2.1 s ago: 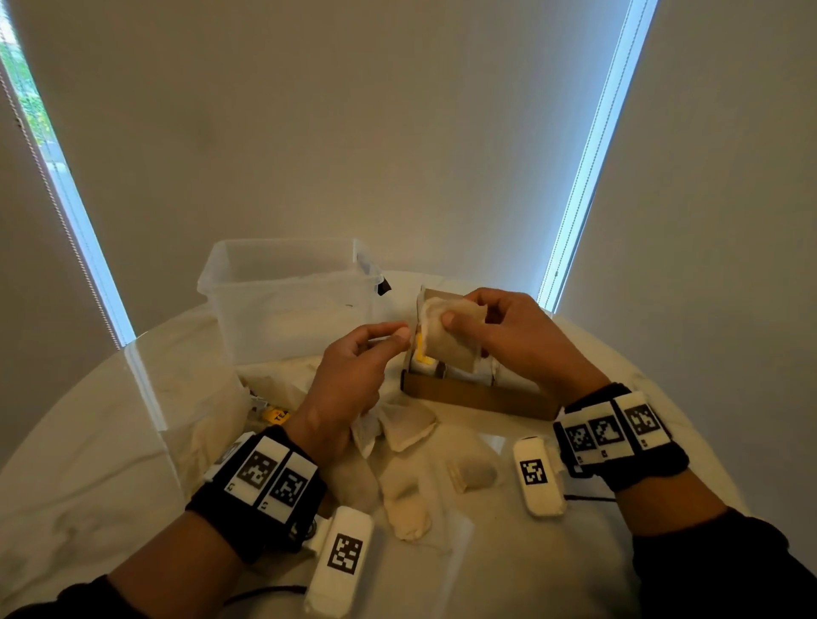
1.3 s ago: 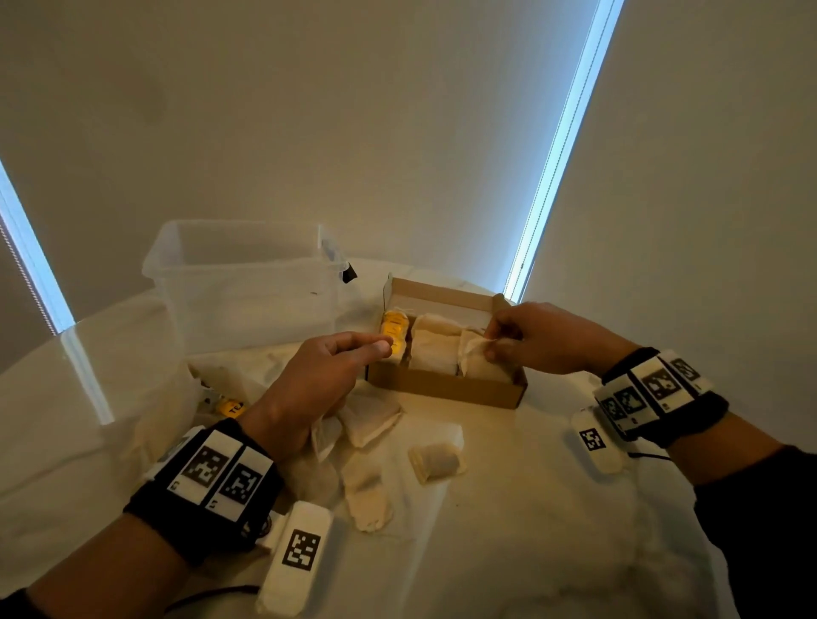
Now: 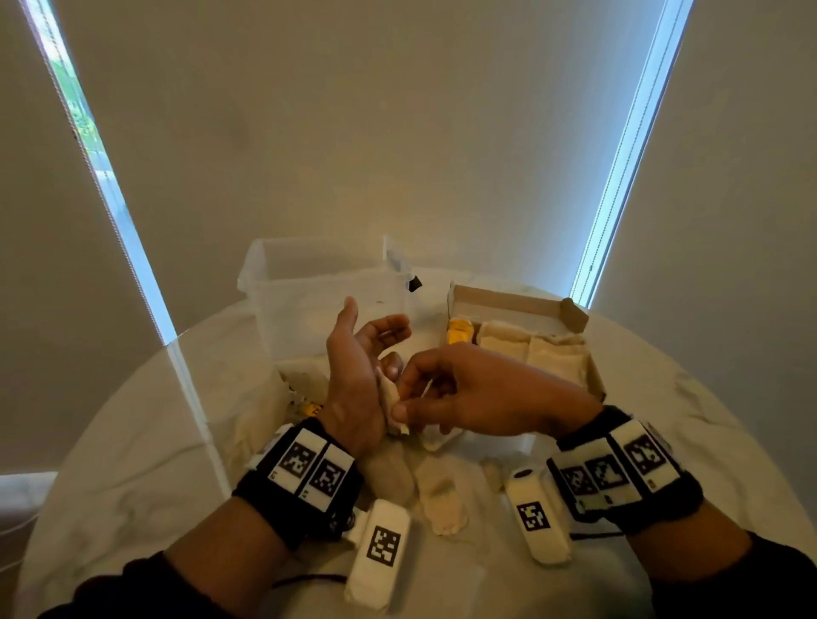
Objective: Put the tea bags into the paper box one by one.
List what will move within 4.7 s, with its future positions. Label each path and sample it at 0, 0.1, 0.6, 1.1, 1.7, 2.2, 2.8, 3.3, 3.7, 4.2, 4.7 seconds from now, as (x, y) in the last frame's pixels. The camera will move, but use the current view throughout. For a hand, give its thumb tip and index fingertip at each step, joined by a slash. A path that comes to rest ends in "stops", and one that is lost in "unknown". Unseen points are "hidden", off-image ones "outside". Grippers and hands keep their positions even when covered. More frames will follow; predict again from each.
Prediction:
large beige tea bag: (392, 402) (396, 397) (455, 341) (445, 332) (449, 350) (455, 331) (485, 323) (503, 357) (506, 357) (497, 355) (506, 362)
left hand: (352, 300)/(405, 325) (359, 295)/(410, 323) (439, 324)/(431, 312) (422, 318)/(417, 306) (432, 313)/(441, 316) (418, 301)/(429, 312) (430, 311)/(442, 317) (438, 337)/(450, 331) (437, 337)/(451, 333) (448, 346)/(462, 342) (397, 313)/(432, 327)
right hand: (399, 415)/(401, 409) (407, 401)/(409, 401) (481, 311)/(474, 327) (474, 301)/(466, 289) (468, 306)/(461, 294) (476, 305)/(475, 287) (495, 310)/(494, 305) (510, 357)/(511, 346) (517, 326)/(513, 308) (518, 370)/(489, 356) (506, 487)/(483, 449)

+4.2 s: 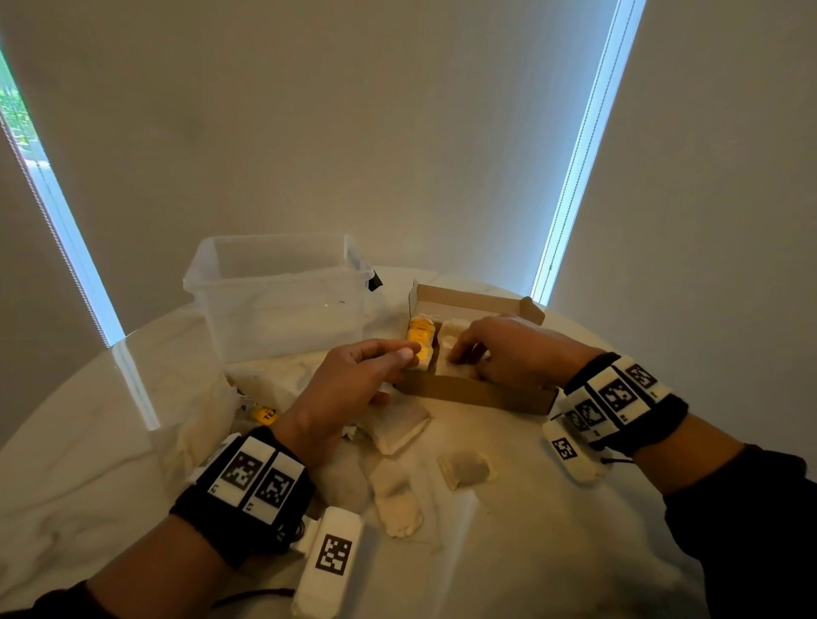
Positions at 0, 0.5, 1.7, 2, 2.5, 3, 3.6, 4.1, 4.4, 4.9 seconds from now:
small tea bag with yellow tag: (466, 468) (460, 466) (405, 312) (387, 309) (371, 323) (375, 319) (406, 341) (455, 339) (433, 324) (418, 336)
small tea bag with yellow tag: (396, 502) (396, 502) (407, 493) (420, 339) (411, 324) (431, 301) (414, 343) (455, 337) (434, 322) (420, 334)
left hand: (404, 345)/(419, 342) (353, 313)/(389, 327) (411, 311)/(402, 280) (373, 296)/(384, 283) (394, 309)/(395, 307) (398, 319)/(382, 298) (421, 353)/(402, 322) (361, 275)/(391, 302) (378, 283)/(402, 299) (396, 315)/(398, 314)
right hand: (476, 368)/(448, 355) (461, 485)/(440, 448) (409, 507)/(394, 479) (426, 333)/(419, 327) (424, 315)/(403, 317) (449, 288)/(447, 290) (424, 318)/(414, 323) (453, 316)/(457, 320) (442, 295)/(443, 302) (428, 311)/(425, 311)

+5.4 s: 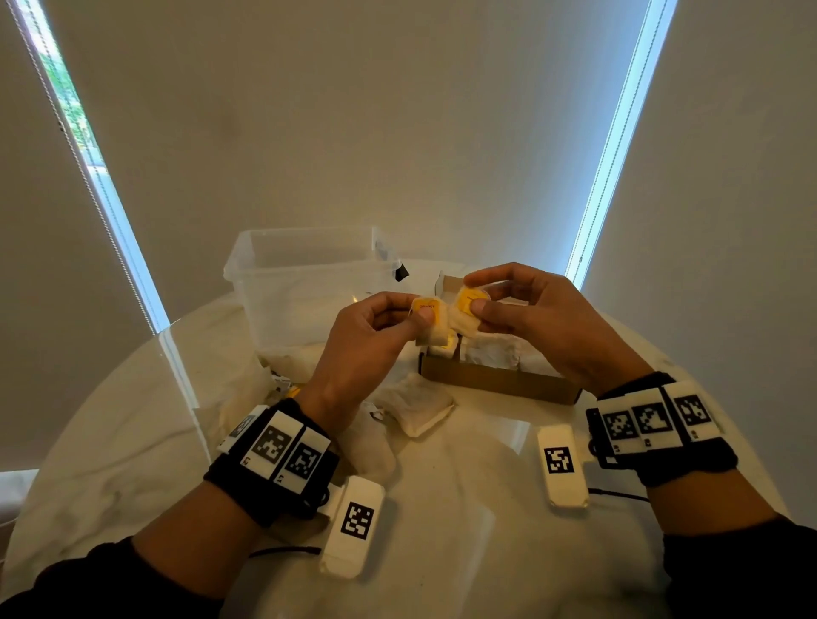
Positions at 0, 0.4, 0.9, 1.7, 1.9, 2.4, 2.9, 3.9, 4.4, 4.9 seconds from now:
small tea bag with yellow tag: (430, 319) (430, 353) (430, 367) (430, 369) (429, 370) (426, 354) (452, 300) (440, 335) hidden hidden
small tea bag with yellow tag: (468, 309) (462, 310) (439, 323) (438, 325) (437, 325) (435, 322) (435, 322) hidden hidden hidden
thin translucent plastic bag: (249, 393) (249, 393) (249, 393) (249, 393) (249, 393) (249, 393) (249, 393) (249, 393) (308, 474) (338, 449)
left hand: (421, 308)/(419, 297) (435, 342)/(433, 342) (442, 349)/(439, 354) (439, 352)/(437, 356) (439, 353)/(436, 355) (435, 336)/(428, 337) (430, 336)/(426, 332) (420, 311)/(427, 317) (328, 384)/(314, 413) (345, 434)/(364, 403)
right hand: (477, 302)/(469, 282) (464, 310)/(470, 298) (437, 344)/(441, 343) (442, 340)/(455, 324) (438, 343)/(455, 326) (433, 341)/(439, 341) (457, 300)/(465, 298) (417, 308)/(418, 310) (340, 429)/(366, 394) (365, 354)/(362, 359)

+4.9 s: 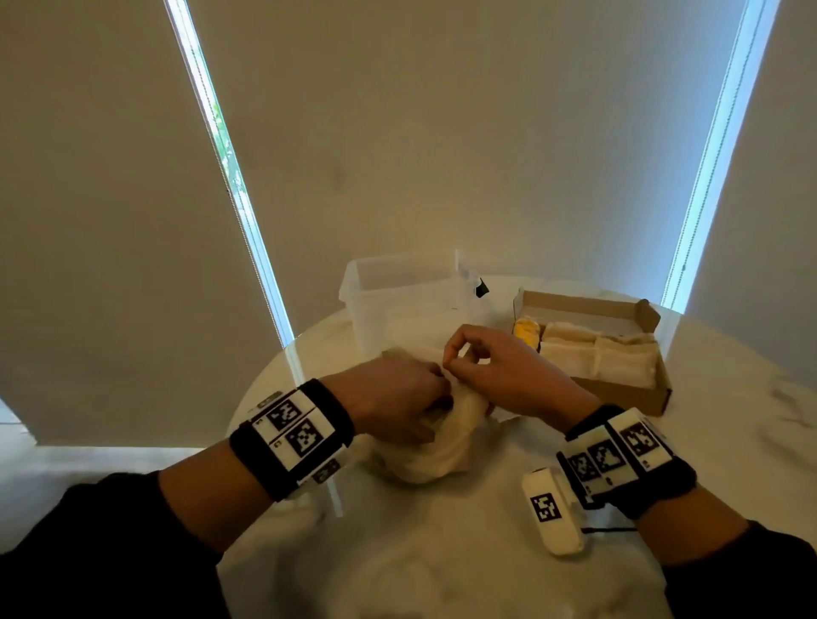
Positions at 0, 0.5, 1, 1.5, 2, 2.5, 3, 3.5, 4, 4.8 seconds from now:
thin translucent plastic bag: (428, 434) (419, 433) (417, 420) (368, 360) stops
bunch of tea bags: hidden hidden (416, 372) (395, 314) (489, 456) (499, 461) stops
large beige tea bag: hidden hidden hidden hidden hidden hidden (490, 400) (483, 353) (497, 310) (494, 317)
left hand: (434, 425)/(449, 403) (407, 410)/(444, 395) (420, 380)/(434, 364) (399, 313)/(403, 292) (510, 433)/(528, 416) (478, 364)/(483, 366) (484, 396)/(479, 389) (489, 330)/(494, 329) (475, 299)/(477, 301) (468, 288)/(474, 285)
right hand: (449, 360)/(447, 364) (447, 372)/(450, 378) (452, 414)/(446, 377) (457, 353)/(451, 341) (527, 286)/(522, 303) (520, 421)/(506, 413) (517, 410)/(496, 408) (503, 335)/(500, 315) (522, 314)/(517, 313) (524, 301)/(522, 307)

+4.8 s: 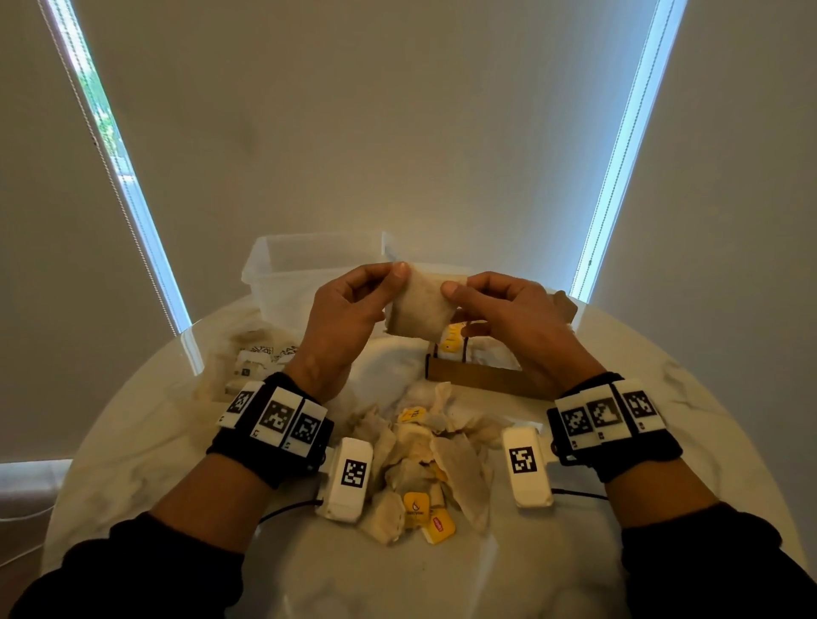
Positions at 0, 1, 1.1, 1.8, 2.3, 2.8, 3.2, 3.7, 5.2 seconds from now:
large beige tea bag: (423, 304) (550, 308) (553, 335) (548, 351) (548, 347) (542, 349) (539, 350) (540, 357) hidden
left hand: (395, 270)/(402, 268) (448, 329)/(459, 329) (450, 336)/(461, 334) (460, 359)/(474, 344) (464, 360)/(477, 346) (464, 362)/(476, 346) (463, 359)/(475, 346) (464, 360)/(473, 345) (419, 278)/(421, 278)
right hand: (454, 287)/(452, 294) (543, 308)/(552, 304) (546, 331)/(552, 321) (540, 357)/(539, 355) (540, 351)/(540, 343) (554, 364)/(550, 346) (556, 368)/(552, 371) (527, 359)/(522, 349) (469, 288)/(454, 292)

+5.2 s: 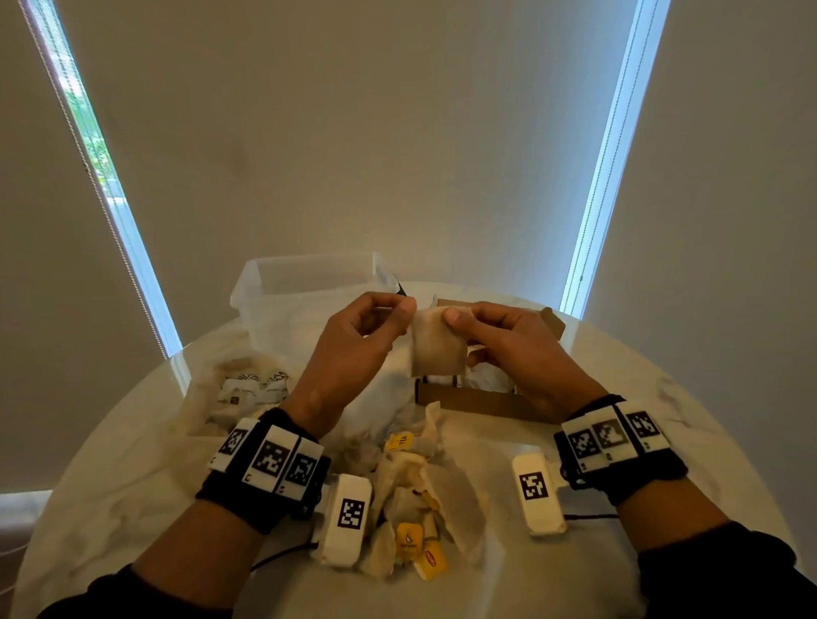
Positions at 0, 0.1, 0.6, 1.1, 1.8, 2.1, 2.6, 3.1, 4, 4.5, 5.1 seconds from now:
thin translucent plastic bag: (236, 396) (236, 396) (236, 396) (236, 396) (236, 396) (236, 396) (236, 396) (252, 458) (297, 373) stops
large beige tea bag: (438, 341) (439, 338) (487, 314) (480, 363) (481, 372) (484, 376) (484, 376) hidden hidden hidden hidden
small tea bag with yellow tag: hidden hidden hidden hidden hidden hidden hidden (432, 403) (427, 328) (430, 334) (442, 341)
left hand: (408, 302)/(411, 301) (419, 314)/(418, 312) (427, 339)/(433, 344) (441, 366)/(443, 372) (439, 364)/(443, 371) (433, 336)/(434, 337) (420, 490)/(428, 420) (308, 431)/(318, 385) (415, 315)/(416, 315) (420, 317)/(418, 312) (424, 441)/(423, 423)
right hand: (459, 311)/(444, 315) (461, 307)/(446, 312) (489, 303)/(496, 304) (487, 359)/(488, 347) (482, 368)/(468, 357) (466, 367)/(454, 355) (471, 479)/(466, 451) (428, 396)/(428, 386) (438, 313)/(432, 309) (442, 314)/(431, 311) (455, 323)/(441, 317)

